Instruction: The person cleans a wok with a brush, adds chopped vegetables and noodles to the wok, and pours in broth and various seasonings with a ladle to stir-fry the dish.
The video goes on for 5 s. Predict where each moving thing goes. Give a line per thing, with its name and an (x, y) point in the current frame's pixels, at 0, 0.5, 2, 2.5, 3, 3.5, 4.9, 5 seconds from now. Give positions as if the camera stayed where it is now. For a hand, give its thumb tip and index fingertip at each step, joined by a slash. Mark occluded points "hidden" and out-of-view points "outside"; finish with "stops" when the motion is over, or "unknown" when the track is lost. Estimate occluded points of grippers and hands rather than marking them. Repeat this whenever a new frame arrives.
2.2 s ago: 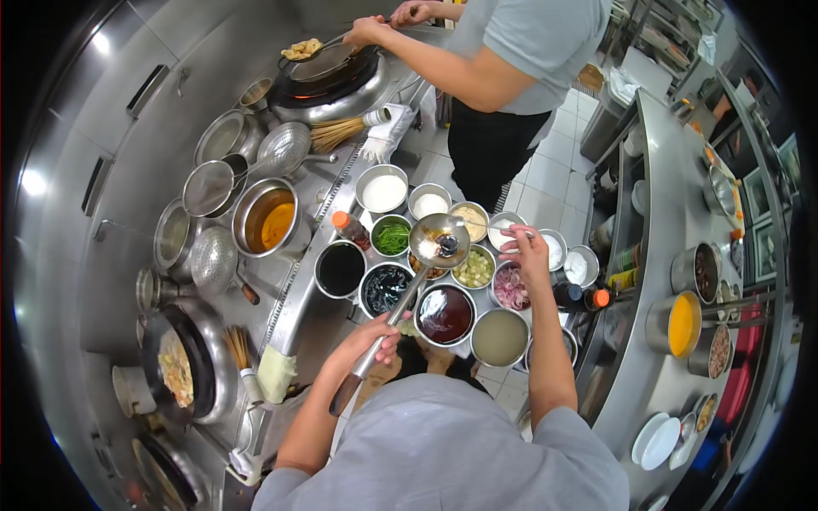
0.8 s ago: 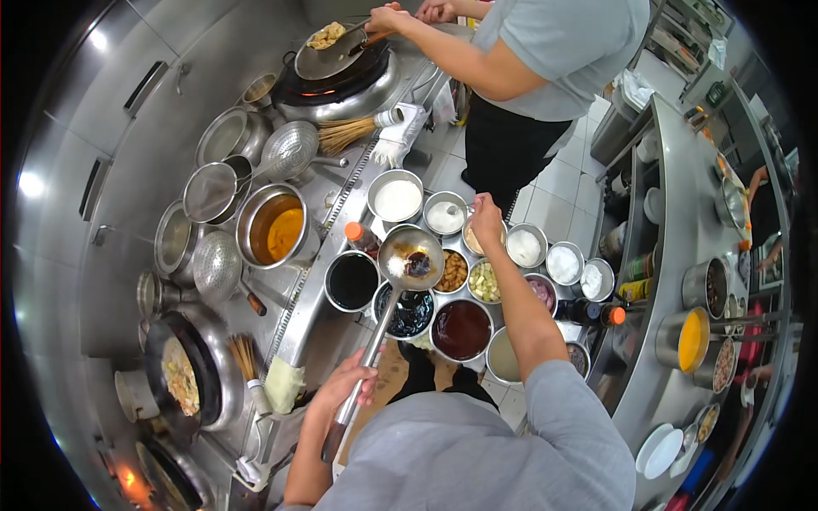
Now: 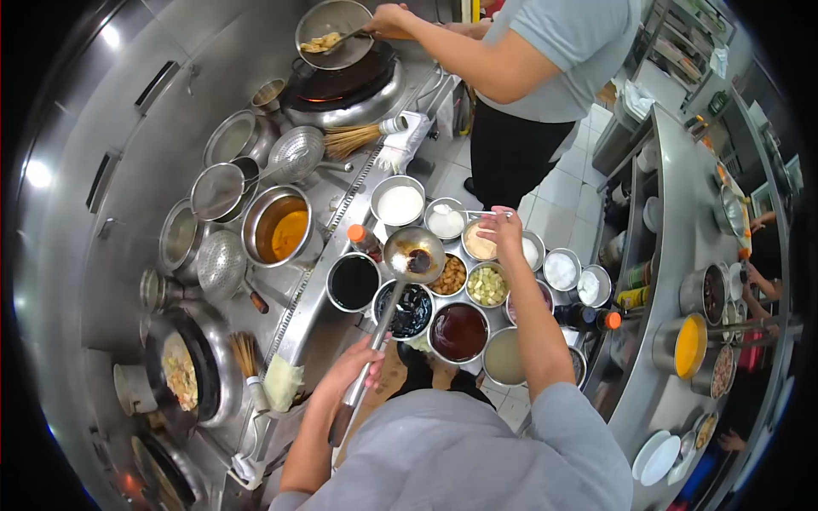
long steel ladle: (390, 309) (411, 314) (161, 425) (163, 364) (166, 414) (163, 426) (156, 428) (153, 420)
small seasoning spoon: (476, 212) (521, 237) hidden hidden hidden hidden hidden hidden
left hand: (381, 354)/(389, 334) (396, 358)/(407, 341) (181, 463)/(179, 445) outside/(270, 508) (240, 499)/(238, 490) (237, 503)/(240, 499) (233, 500)/(233, 496) (233, 499)/(234, 495)
right hand: (498, 207)/(492, 206) (545, 228)/(538, 229) (207, 461)/(206, 448) (191, 380)/(185, 360) (177, 415)/(179, 415) (191, 442)/(182, 428) (178, 442)/(179, 433) (183, 440)/(178, 423)

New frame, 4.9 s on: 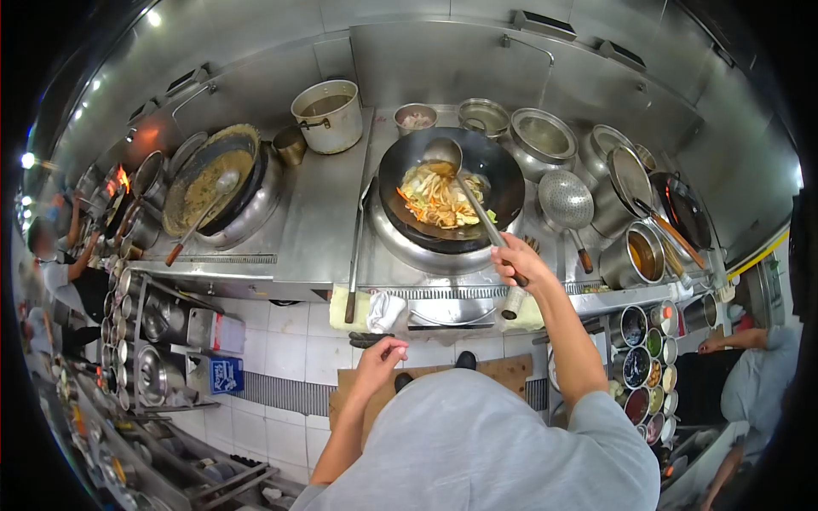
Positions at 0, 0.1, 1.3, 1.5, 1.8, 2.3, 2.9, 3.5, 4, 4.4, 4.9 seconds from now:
long steel ladle: (472, 199) (472, 189) (515, 232) (522, 235) (548, 223) (508, 195) (486, 196) (543, 200) (575, 256) (573, 267) (573, 267)
left hand: (402, 347)/(405, 343) (404, 347)/(407, 344) (399, 340)/(401, 335) (402, 341)/(404, 335) (401, 339)/(403, 333) (397, 347)/(398, 340) (377, 346)/(381, 340) (434, 345)/(436, 341) (433, 369)/(428, 361) (400, 381)/(396, 381) (470, 417)/(463, 415)
right hand: (492, 248)/(488, 240) (495, 253)/(496, 234) (581, 286)/(572, 260) (595, 286)/(584, 258) (622, 261)/(605, 230) (513, 249)/(523, 230) (492, 264)/(498, 242) (531, 270)/(552, 249) (579, 305)/(590, 289) (513, 444)/(514, 442) (461, 496)/(464, 493)

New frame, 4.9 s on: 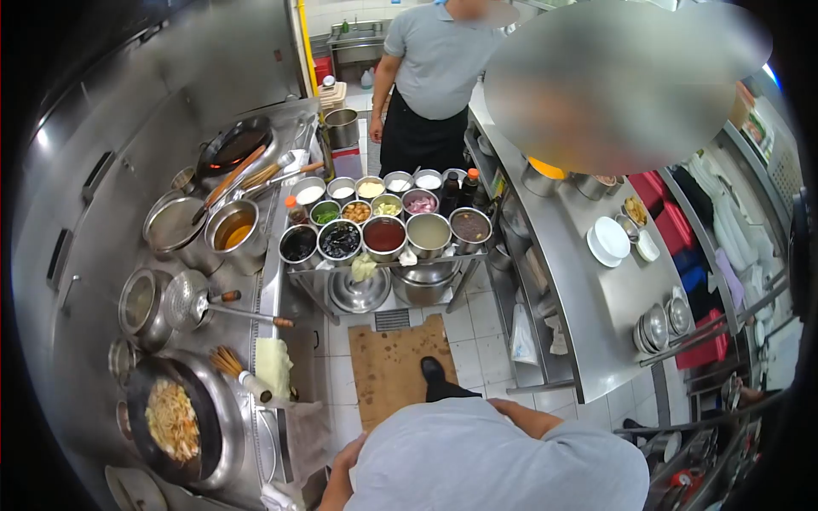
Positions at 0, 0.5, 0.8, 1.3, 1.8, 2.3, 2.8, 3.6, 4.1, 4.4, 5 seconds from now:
handful of chopped green scallions: (326, 215) (326, 215) (326, 215) (326, 215) (326, 215) (324, 218) (323, 222) (325, 232) (327, 232) (326, 223) (320, 203)
left hand: (368, 435)/(371, 436) (379, 425)/(377, 423) (381, 402)/(378, 401) (366, 388)/(368, 385) (360, 426)/(357, 424) (396, 422)/(393, 421) (396, 420)/(392, 419) (404, 418)/(401, 418) (407, 414)/(408, 415) (402, 415)/(400, 416) (399, 442)/(393, 440)
right hand: (487, 402)/(485, 397) (479, 339)/(472, 333) (465, 325)/(457, 321) (384, 272)/(373, 268) (329, 198)/(326, 198) (322, 222)/(319, 226) (325, 214)/(316, 215) (326, 219)/(322, 221) (327, 220)/(320, 219) (324, 212)/(317, 208) (311, 194)/(312, 194)

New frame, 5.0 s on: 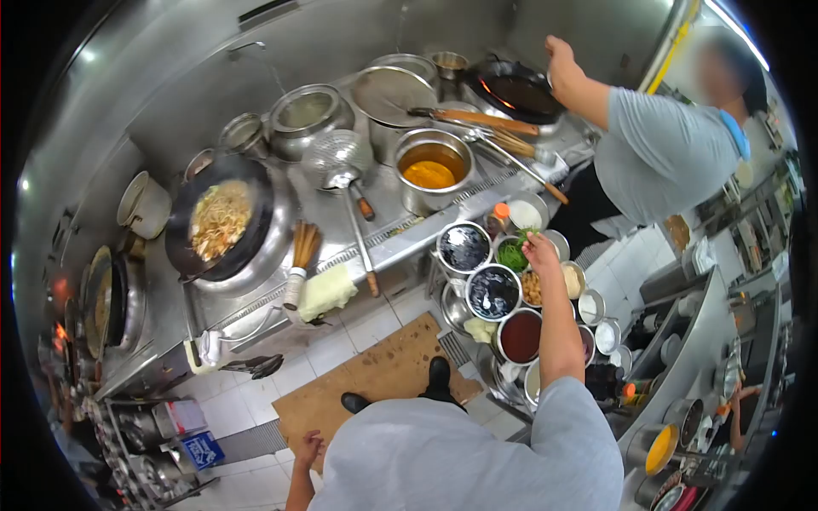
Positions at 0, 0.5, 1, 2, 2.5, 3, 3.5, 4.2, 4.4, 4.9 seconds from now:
handful of chopped green scallions: (525, 236) (259, 163) (215, 223) stops
left hand: (319, 435)/(319, 427) (278, 453)/(278, 447) (302, 482)/(304, 479) (242, 407)/(247, 410) (275, 425)/(280, 422) (307, 461)/(312, 456) (295, 464)/(300, 457) (295, 450)/(300, 440) (280, 442)/(283, 434) (259, 412)/(260, 414)
right hand: (526, 229)/(527, 230) (231, 165)/(236, 161) (178, 176)/(189, 174) (409, 483)/(416, 478) (428, 496)/(452, 494) outside outside outside (437, 491)/(452, 481) (363, 362)/(381, 342)

